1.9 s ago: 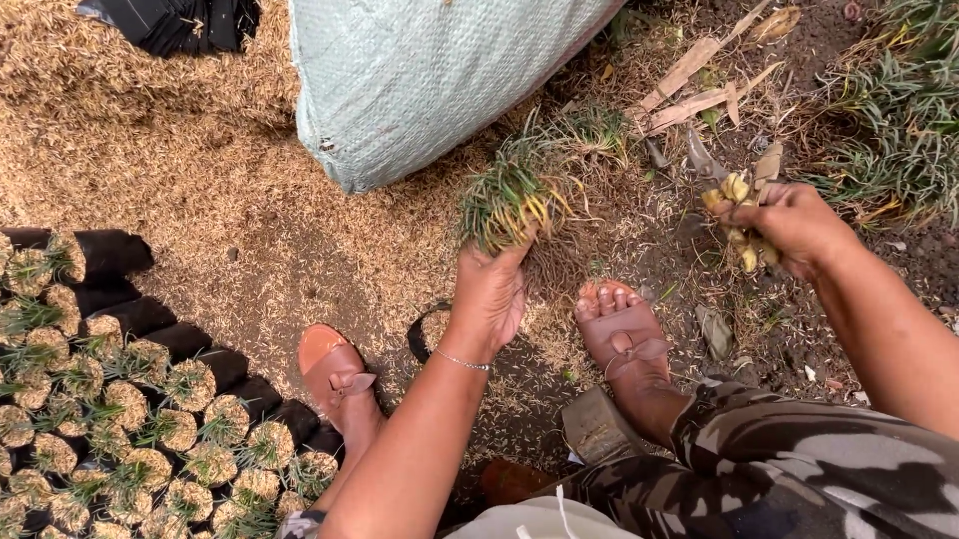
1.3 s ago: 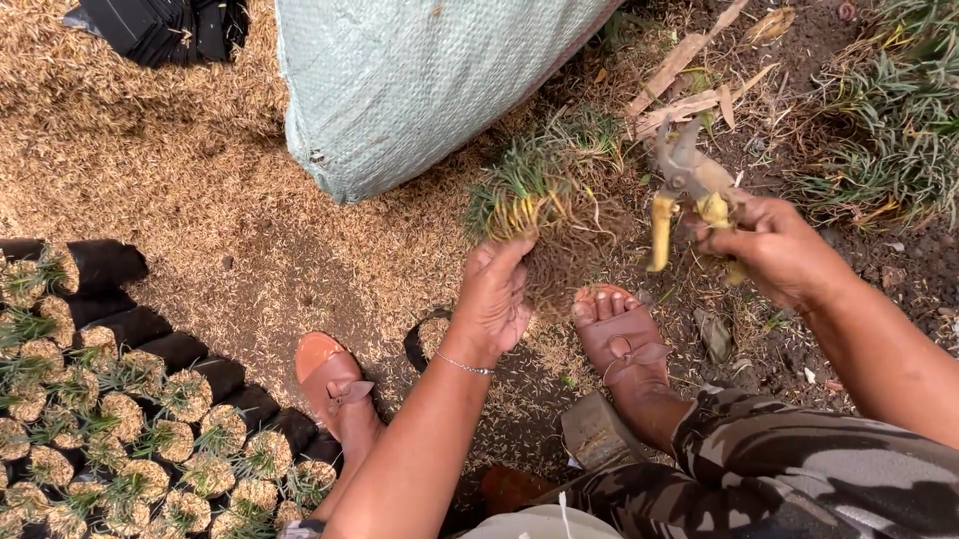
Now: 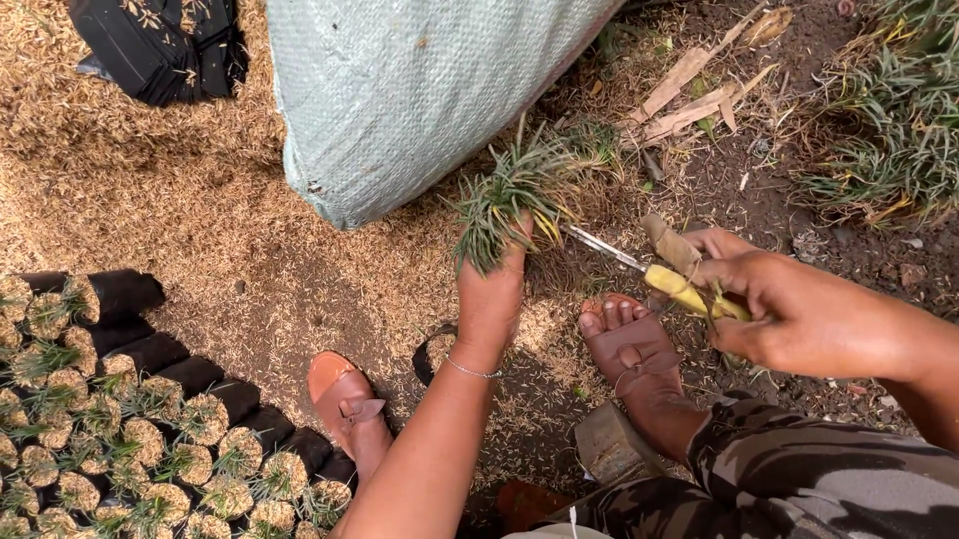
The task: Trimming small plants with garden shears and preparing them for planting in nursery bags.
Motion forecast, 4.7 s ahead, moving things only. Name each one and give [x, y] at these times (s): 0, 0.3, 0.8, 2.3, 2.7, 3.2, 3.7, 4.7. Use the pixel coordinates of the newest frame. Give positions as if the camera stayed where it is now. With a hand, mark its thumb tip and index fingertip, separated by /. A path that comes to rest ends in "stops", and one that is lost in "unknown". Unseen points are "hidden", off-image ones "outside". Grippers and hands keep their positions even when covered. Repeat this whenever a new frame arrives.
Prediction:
yellow-handled garden shears: [661, 279] [655, 280] [645, 294] [639, 293] [633, 292] [578, 272] [557, 254] [575, 266]
grass clump with roots: [512, 204] [547, 214] [564, 259] [547, 217] [545, 228] [528, 222] [526, 219] [497, 209]
left hand: [525, 219]/[509, 204] [551, 250]/[539, 229] [559, 261]/[549, 238] [559, 250]/[537, 246] [552, 258]/[546, 270] [532, 245]/[518, 226] [516, 267]/[519, 236] [498, 250]/[483, 247]
right hand: [709, 343]/[679, 335] [694, 334]/[660, 279] [673, 350]/[640, 313] [657, 306]/[649, 317] [657, 303]/[653, 303] [593, 303]/[590, 288] [574, 293]/[573, 269] [587, 283]/[594, 259]

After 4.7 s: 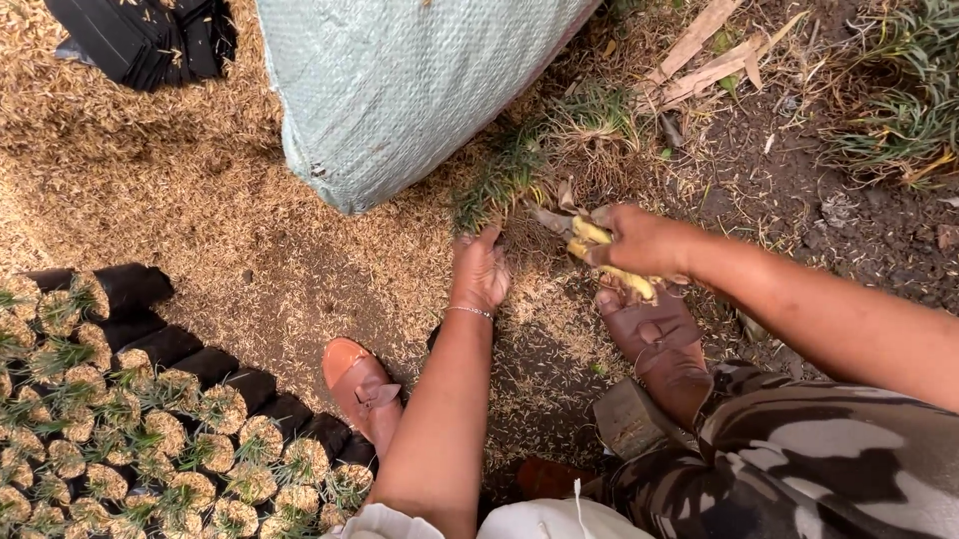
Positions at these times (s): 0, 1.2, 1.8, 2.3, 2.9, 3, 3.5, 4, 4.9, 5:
yellow-handled garden shears: [586, 240] [600, 257] [612, 252] [607, 251] [617, 274] [618, 276] [615, 276] [618, 279] [611, 289] [615, 282]
grass clump with roots: [502, 183] [513, 179] [545, 206] [560, 215] [575, 224] [574, 224] [543, 205] [550, 209] [532, 208] [542, 200]
left hand: [505, 225]/[489, 223] [529, 208]/[486, 212] [525, 227]/[530, 194] [550, 219]/[543, 215] [562, 229]/[560, 220] [561, 227]/[559, 216] [518, 230]/[514, 211] [533, 238]/[533, 202] [525, 232]/[516, 210] [528, 236]/[513, 211]
right hand: [600, 256]/[606, 231] [602, 277]/[605, 262] [616, 274]/[625, 282] [608, 270]/[615, 266] [592, 278]/[619, 278] [588, 282]/[620, 280] [584, 282]/[597, 294] [600, 295]/[610, 287] [598, 296]/[607, 313] [613, 291]/[620, 302]

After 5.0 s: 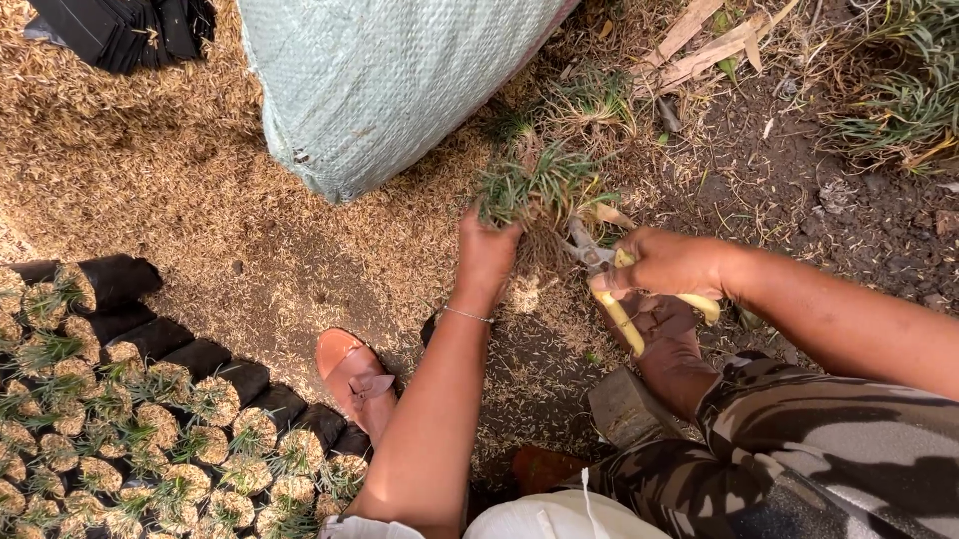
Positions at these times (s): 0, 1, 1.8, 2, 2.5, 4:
yellow-handled garden shears: [610, 274] [632, 272] [663, 271] [693, 258] [741, 220] [741, 220]
grass clump with roots: [536, 190] [535, 182] [556, 202] [538, 187] [564, 194] [568, 187]
left hand: [522, 227]/[507, 202] [536, 226]/[525, 217] [530, 238]/[542, 205] [524, 229]/[504, 199] [576, 243]/[541, 205] [581, 208]/[560, 208]
right hand: [608, 283]/[616, 293] [625, 283]/[632, 295] [667, 289]/[677, 281] [680, 275]/[705, 282] [611, 231]/[589, 176] [602, 204]/[601, 188]

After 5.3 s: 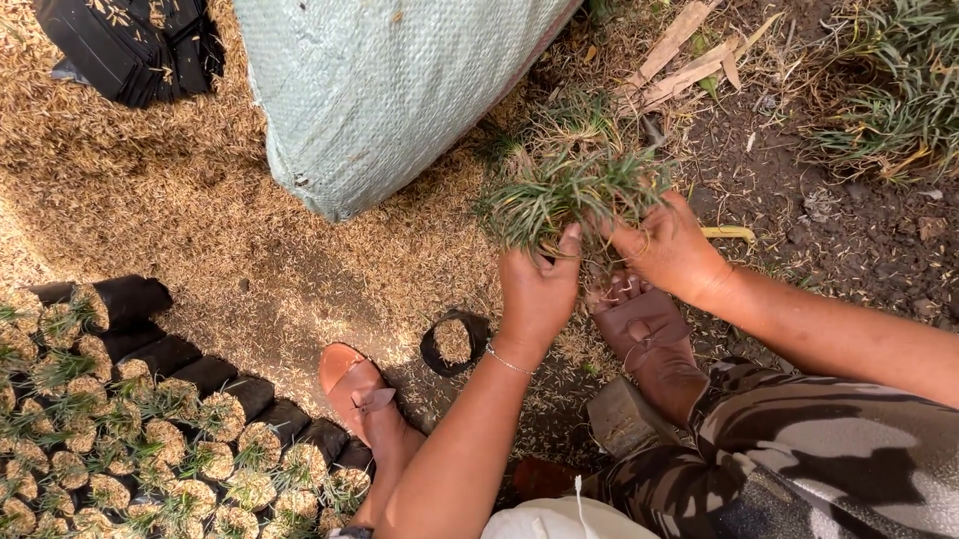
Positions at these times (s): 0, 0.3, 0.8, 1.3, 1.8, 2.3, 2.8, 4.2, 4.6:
yellow-handled garden shears: [719, 234] [719, 234] [669, 249] [649, 268] [618, 280] [620, 301] [633, 296] [643, 307] [645, 311]
grass clump with roots: [569, 198] [567, 201] [517, 207] [514, 199] [560, 241] [575, 269] [561, 265] [562, 292] [555, 292]
left hand: [569, 230]/[571, 245] [565, 234]/[546, 231] [522, 234]/[496, 243] [518, 224]/[488, 239] [547, 243]/[538, 212] [567, 266]/[561, 244] [559, 260]/[547, 233] [566, 280]/[568, 257] [561, 277]/[565, 256]
right hand: [599, 224]/[610, 235] [604, 210]/[613, 218] [689, 273]/[686, 234] [667, 287]/[648, 282] [625, 292]/[631, 298] [632, 307]/[624, 312] [630, 313]/[620, 281] [602, 312]/[620, 332] [606, 322]/[622, 342]

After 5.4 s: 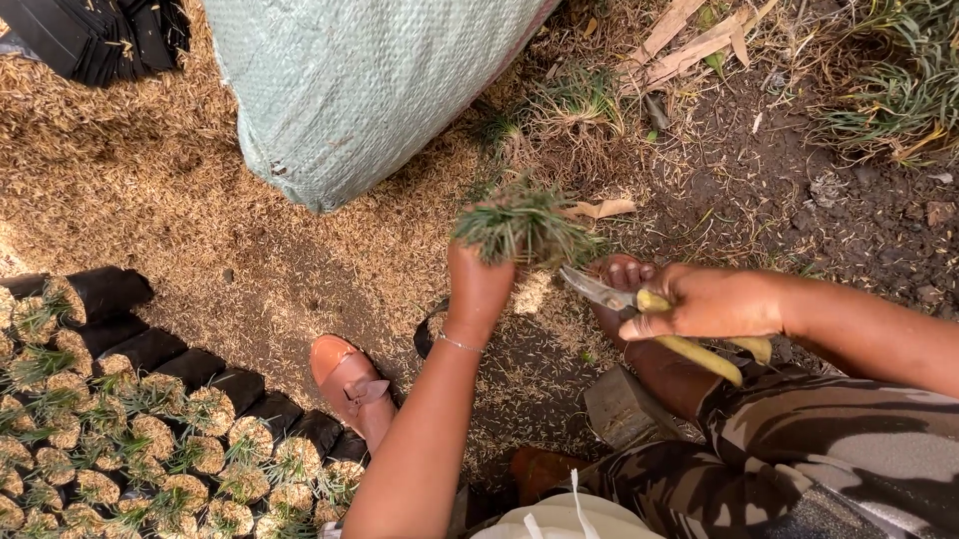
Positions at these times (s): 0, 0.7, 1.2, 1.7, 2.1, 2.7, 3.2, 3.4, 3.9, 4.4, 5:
yellow-handled garden shears: [653, 311] [619, 274] [623, 291] [640, 296] [642, 314] [643, 309] [654, 314] [708, 259] [708, 274] stops
grass clump with roots: [523, 231] [514, 192] [559, 204] [593, 240] [605, 260] [597, 256] [525, 205] [518, 197] [563, 197] [537, 195] [518, 185]
small grass tuft with roots: hidden hidden hidden hidden hidden hidden hidden hidden hidden [648, 216] [642, 259]
left hand: [521, 227]/[508, 217] [518, 218]/[470, 214] [551, 226]/[524, 198] [553, 254]/[557, 221] [557, 269]/[579, 247] [551, 256]/[570, 237] [515, 217]/[503, 236] [501, 216]/[484, 240] [572, 226]/[530, 216] [562, 216]/[559, 211] [551, 212]/[542, 226]
right hand: [634, 324]/[645, 330] [630, 306]/[605, 290] [602, 310]/[621, 323] [612, 298]/[630, 326] [620, 307]/[635, 327] [609, 302]/[626, 317] [629, 318]/[643, 338] [679, 266]/[702, 287] [599, 232]/[597, 184] [604, 229]/[602, 206] [610, 251]/[604, 244]

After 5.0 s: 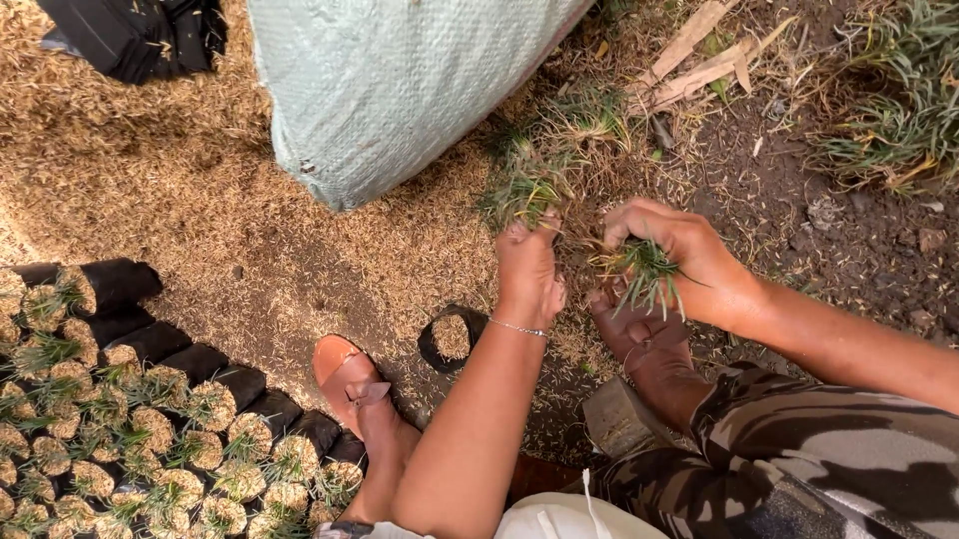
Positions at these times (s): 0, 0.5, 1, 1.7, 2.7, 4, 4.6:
grass clump with roots: [524, 195] [510, 156] [494, 192] stops
small grass tuft with roots: [641, 268] [645, 220] [606, 183] [595, 165] [469, 472] [528, 428] [533, 400]
left hand: [555, 222]/[545, 235] [533, 189]/[524, 194] [595, 230]/[587, 202] [591, 219]/[578, 194] [510, 508]/[496, 454] [527, 476]/[519, 409] [538, 456]/[505, 443]
right hand: [611, 259]/[605, 253] [655, 251]/[627, 210] [623, 210]/[616, 177] [642, 197]/[636, 187] outside/[563, 495] [568, 478]/[570, 482] [546, 452]/[546, 442]

